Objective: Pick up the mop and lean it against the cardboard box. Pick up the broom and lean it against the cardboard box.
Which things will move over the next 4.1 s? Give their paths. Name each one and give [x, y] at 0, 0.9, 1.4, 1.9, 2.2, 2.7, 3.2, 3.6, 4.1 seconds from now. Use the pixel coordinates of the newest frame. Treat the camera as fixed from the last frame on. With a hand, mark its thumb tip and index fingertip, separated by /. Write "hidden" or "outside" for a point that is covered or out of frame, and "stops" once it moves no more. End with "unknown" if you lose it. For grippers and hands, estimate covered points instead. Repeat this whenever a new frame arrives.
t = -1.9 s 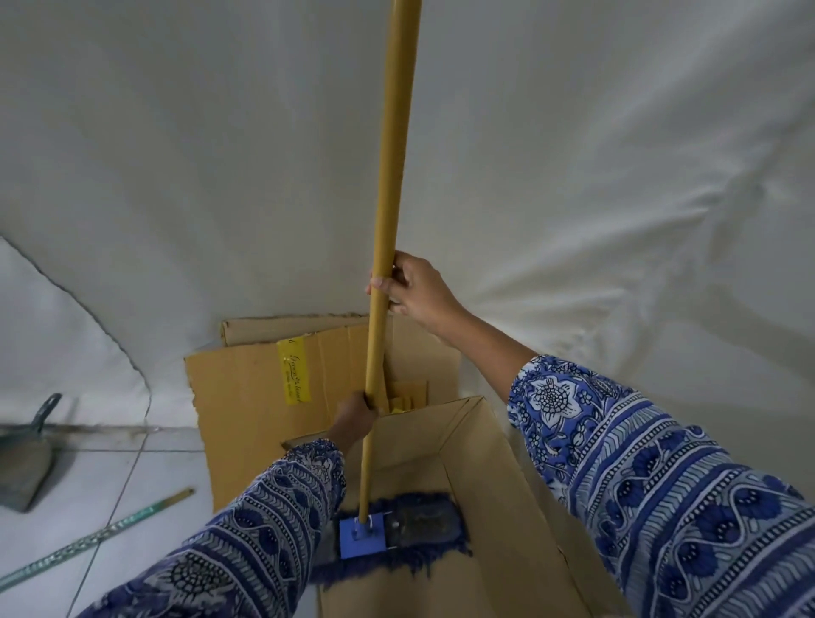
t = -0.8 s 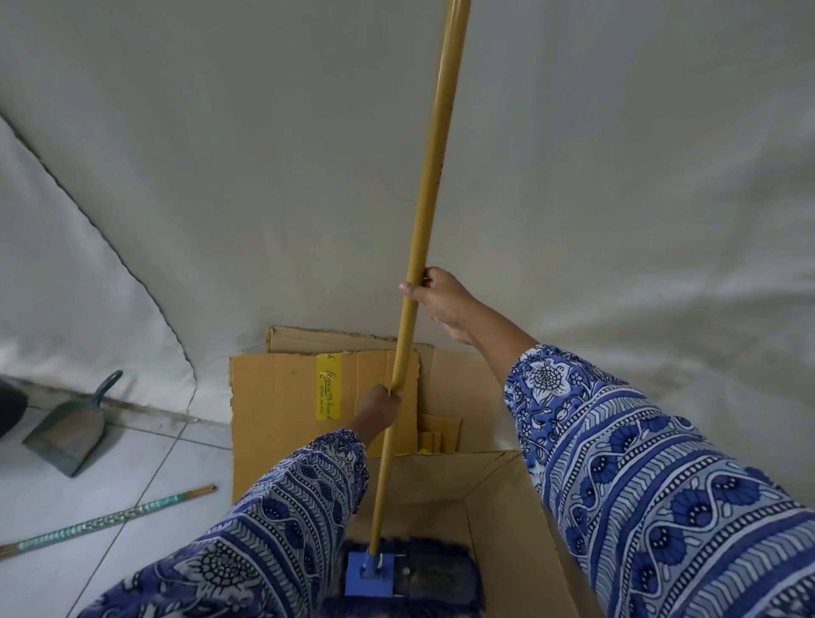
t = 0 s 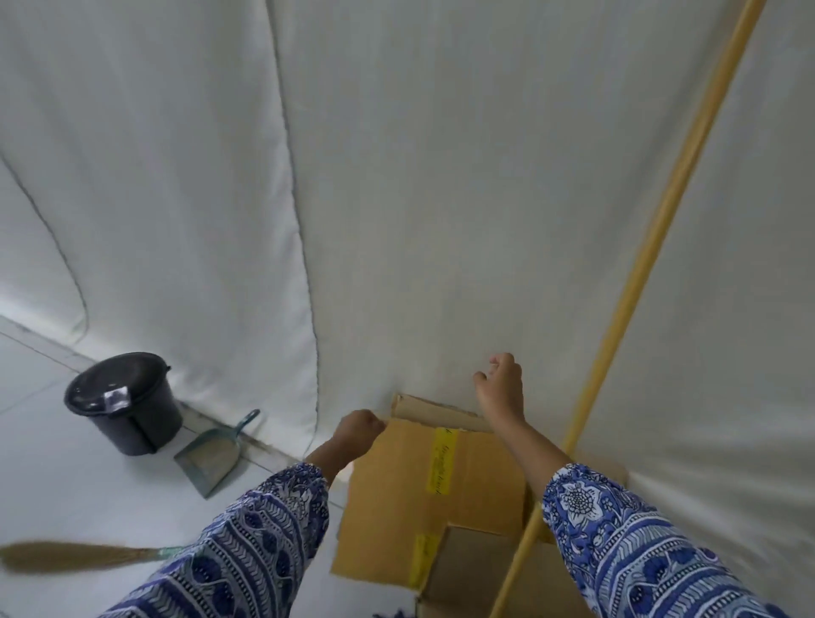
straw broom with green striped handle: [172, 553] [172, 553] [175, 551] [159, 518] [170, 445] [278, 511] outside outside [645, 610]
left hand: [384, 419]/[376, 436] [107, 462]/[106, 462] [169, 545]/[176, 536] [151, 518]/[155, 515] [168, 463]/[175, 456] [302, 535]/[315, 522] outside outside outside
right hand: [482, 371]/[493, 360] [212, 455]/[212, 459] [236, 528]/[242, 538] [219, 485]/[224, 489] [221, 397]/[224, 398] [334, 429]/[341, 426] [612, 548]/[620, 533] [688, 579]/[689, 565] [663, 556]/[660, 542]

